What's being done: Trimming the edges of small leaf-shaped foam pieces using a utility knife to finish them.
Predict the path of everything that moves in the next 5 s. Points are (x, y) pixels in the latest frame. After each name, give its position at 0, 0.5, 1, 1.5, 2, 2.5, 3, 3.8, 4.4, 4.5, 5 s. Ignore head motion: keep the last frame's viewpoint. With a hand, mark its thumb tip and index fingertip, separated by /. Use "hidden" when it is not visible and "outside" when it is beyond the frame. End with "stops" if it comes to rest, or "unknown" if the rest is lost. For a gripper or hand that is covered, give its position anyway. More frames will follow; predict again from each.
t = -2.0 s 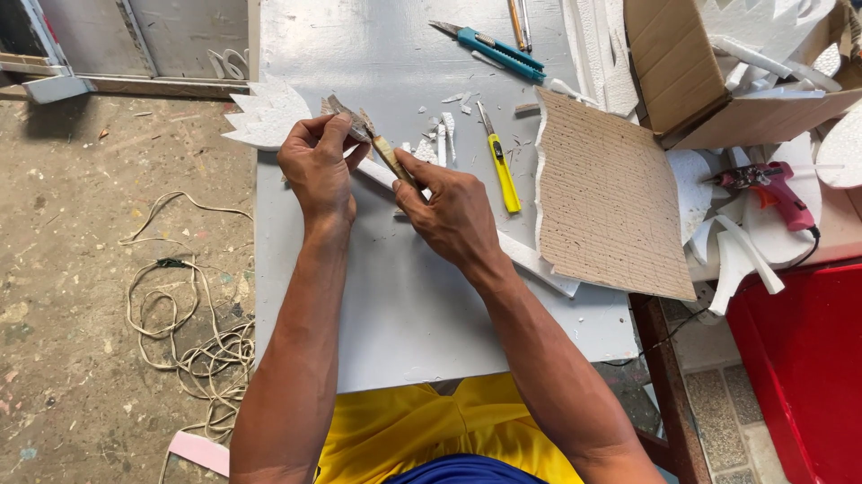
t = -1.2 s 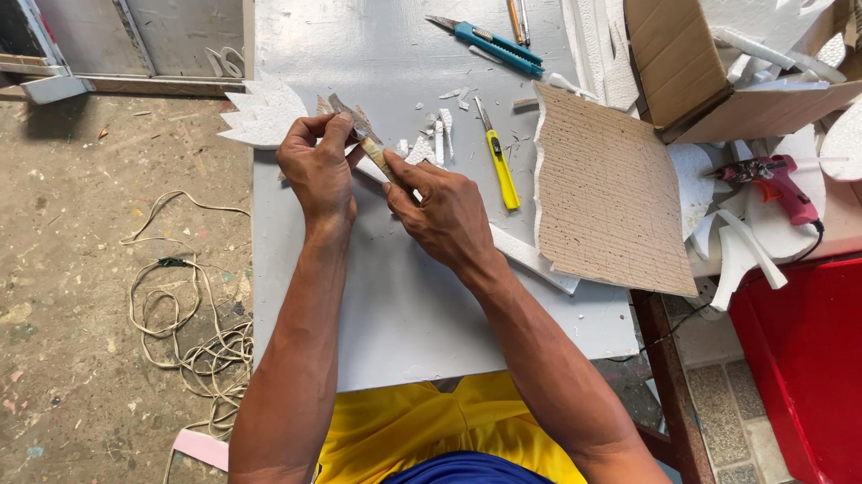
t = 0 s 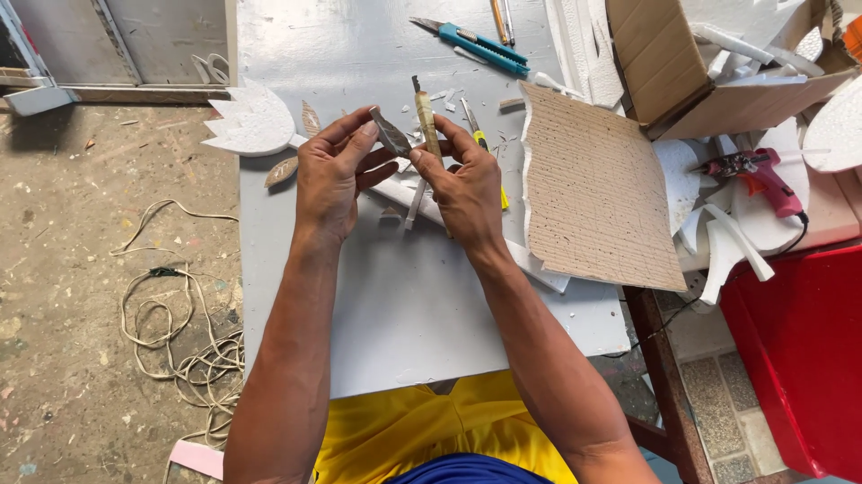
small brown leaf-shaped foam piece: (391, 133) (348, 116) (353, 116) (353, 117) (349, 117) (351, 116) (350, 117) (373, 124) (412, 137) (403, 135) (375, 118)
knife with tan taped handle: (427, 125) (376, 152) (377, 152) (378, 154) (375, 148) (372, 155) (370, 157) (407, 141) (446, 127) (454, 123) (389, 148)
left hand: (378, 125)/(375, 107) (331, 112)/(328, 105) (335, 110)/(333, 106) (335, 112)/(333, 106) (330, 111)/(327, 108) (333, 113)/(330, 108) (331, 113)/(327, 108) (360, 117)/(357, 115) (407, 138)/(404, 134) (389, 129)/(389, 123) (354, 115)/(351, 110)
right hand: (413, 151)/(433, 117) (380, 175)/(382, 150) (384, 175)/(384, 149) (384, 176)/(385, 151) (384, 171)/(382, 140) (376, 177)/(373, 144) (375, 180)/(372, 147) (390, 168)/(404, 144) (419, 149)/(432, 139) (429, 145)/(439, 135) (394, 162)/(387, 166)

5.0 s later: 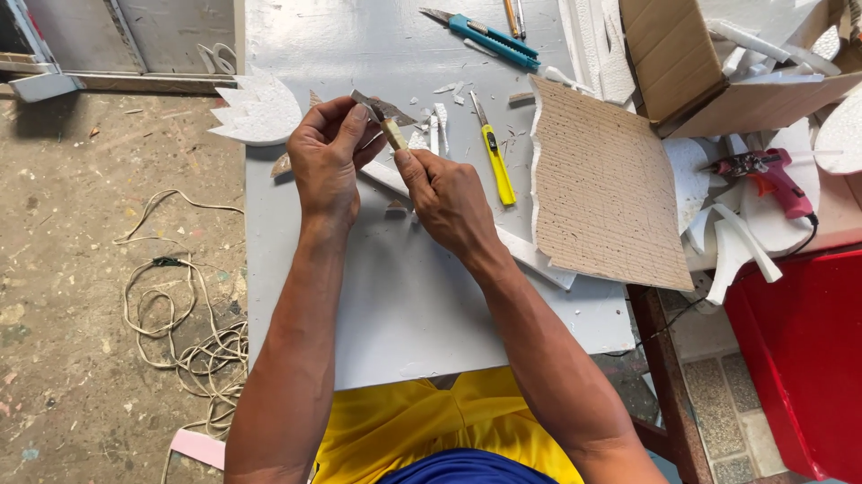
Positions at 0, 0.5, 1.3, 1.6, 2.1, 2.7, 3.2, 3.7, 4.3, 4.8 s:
small brown leaf-shaped foam piece: (384, 109) (386, 110) (375, 115) (380, 114) (382, 114) (379, 114) (381, 116) (388, 125) (398, 125) (393, 119)
knife with tan taped handle: (397, 140) (399, 140) (398, 142) (399, 143) (396, 146) (394, 147) (395, 148) (443, 129) (448, 140) (440, 137)
left hand: (364, 106)/(360, 100) (365, 107)/(362, 100) (357, 110)/(346, 99) (363, 112)/(353, 90) (361, 108)/(355, 94) (357, 110)/(351, 92) (359, 110)/(353, 95) (369, 117)/(362, 89) (361, 99)/(371, 91) (403, 116)/(383, 91)
right hand: (403, 154)/(395, 158) (406, 153)/(396, 164) (408, 156)/(396, 152) (404, 159)/(396, 158) (399, 163)/(392, 167) (396, 165)/(397, 178) (395, 167)/(394, 175) (413, 142)/(423, 142) (423, 140)/(424, 141) (418, 137)/(418, 136)

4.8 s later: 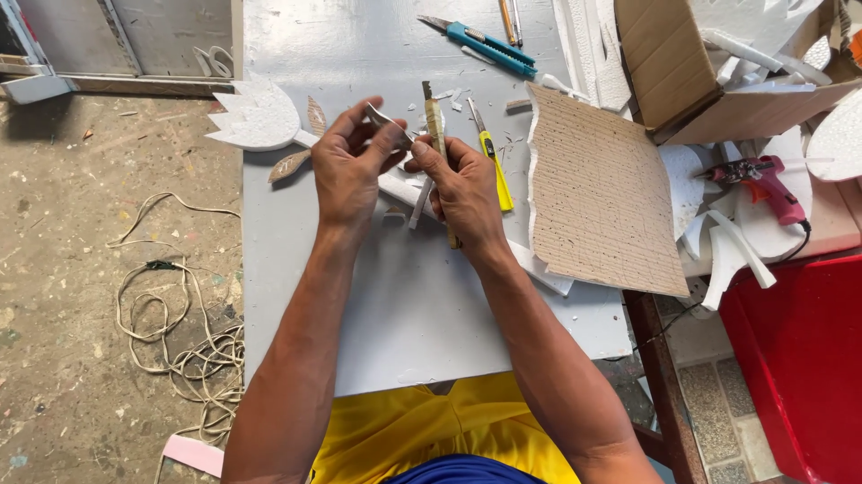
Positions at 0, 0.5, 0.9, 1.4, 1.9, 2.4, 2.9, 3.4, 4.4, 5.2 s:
small brown leaf-shaped foam piece: (391, 126) (360, 117) (366, 124) (379, 132) (377, 133) (380, 136) (380, 136) (379, 137) (373, 128) (373, 130)
knife with tan taped handle: (438, 145) (417, 139) (423, 160) stops
yellow utility knife: (493, 160) (493, 160) (479, 148) (465, 120) (406, 167) (401, 168) (401, 170) (400, 177) (412, 178) (399, 185)
left hand: (401, 123)/(381, 98) (362, 113)/(347, 98) (371, 117)/(355, 103) (383, 133)/(370, 118) (382, 133)/(369, 118) (384, 136)/(374, 117) (385, 137)/(374, 118) (383, 138)/(374, 118) (379, 128)/(365, 110) (379, 131)/(367, 113)
right hand: (416, 144)/(416, 142) (418, 149)/(423, 135) (486, 169)/(488, 140) (470, 136)/(465, 109) (418, 188)/(419, 169) (412, 186)/(414, 168) (411, 188)/(411, 173) (410, 195)/(410, 181) (420, 194)/(418, 174) (407, 205)/(405, 186)

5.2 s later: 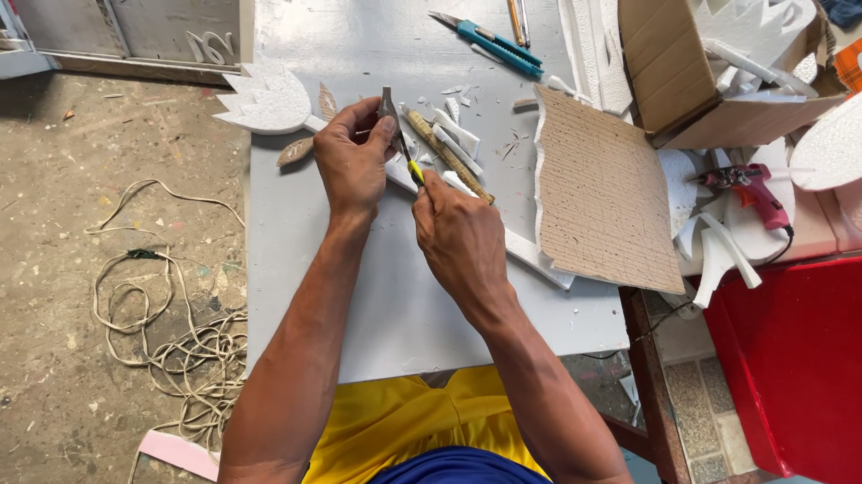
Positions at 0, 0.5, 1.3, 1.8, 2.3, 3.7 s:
small brown leaf-shaped foam piece: (389, 117) (388, 114) (386, 114) (382, 106) (413, 120) (769, 74)
yellow utility knife: (416, 172) (417, 177) (422, 182) (458, 163) (463, 187) (463, 187)
left hand: (395, 118)/(384, 100) (393, 116)/(382, 101) (391, 113)/(377, 98) (379, 112)/(378, 90) (404, 109)/(402, 100) (478, 155)/(477, 154)
right hand: (425, 191)/(421, 174) (429, 199)/(425, 180) (433, 205)/(431, 189) (465, 184)/(464, 167) (428, 134)/(421, 120) (801, 80)/(791, 78)

